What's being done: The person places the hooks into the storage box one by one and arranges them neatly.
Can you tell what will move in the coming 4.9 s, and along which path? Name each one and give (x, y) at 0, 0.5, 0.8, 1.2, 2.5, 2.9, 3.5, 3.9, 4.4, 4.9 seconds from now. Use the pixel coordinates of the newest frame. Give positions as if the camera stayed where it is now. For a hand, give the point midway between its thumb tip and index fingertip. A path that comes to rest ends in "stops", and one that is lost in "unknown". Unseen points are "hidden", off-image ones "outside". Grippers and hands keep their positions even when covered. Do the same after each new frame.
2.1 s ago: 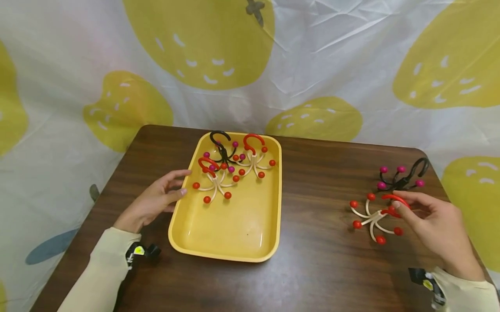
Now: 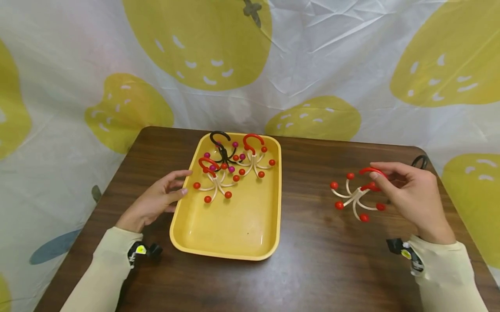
cream hook hanger with red balls: (359, 193) (347, 188) (337, 184) (321, 182) (265, 181) (253, 182) (253, 182) (251, 184) stops
right hand: (365, 171) (352, 164) (341, 160) (325, 157) (263, 158) (251, 159) (251, 161) (249, 162) (250, 164) (252, 165)

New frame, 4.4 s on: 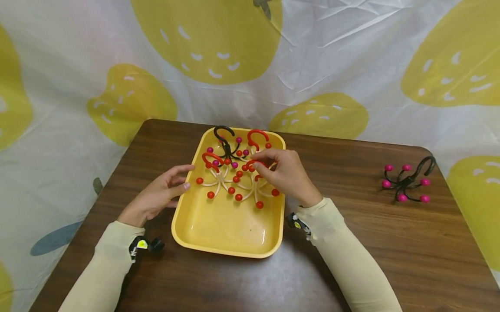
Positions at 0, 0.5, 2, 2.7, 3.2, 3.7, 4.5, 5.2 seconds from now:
right hand: (255, 162) (257, 162) (276, 158) (300, 160) (320, 157) (347, 155) (407, 158) (436, 157)

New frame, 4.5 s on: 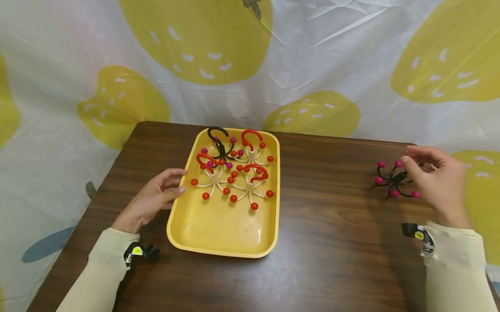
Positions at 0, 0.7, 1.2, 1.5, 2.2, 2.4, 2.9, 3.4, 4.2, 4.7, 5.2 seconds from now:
black hook hanger with pink balls: (399, 177) (399, 177) (400, 176) (400, 176) (400, 176) (400, 176) (399, 179) (394, 178) (379, 176) (362, 179) (341, 183)
right hand: (398, 154) (427, 153) (420, 155) (418, 155) (414, 156) (414, 156) (415, 157) (408, 156) (395, 153) (379, 155) (357, 160)

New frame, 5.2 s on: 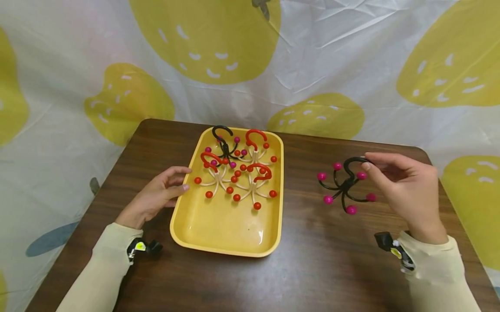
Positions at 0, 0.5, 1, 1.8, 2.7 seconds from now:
black hook hanger with pink balls: (348, 184) (320, 191) (288, 200) (244, 202) (211, 207)
right hand: (362, 162) (331, 171) (296, 179) (245, 182) (208, 190)

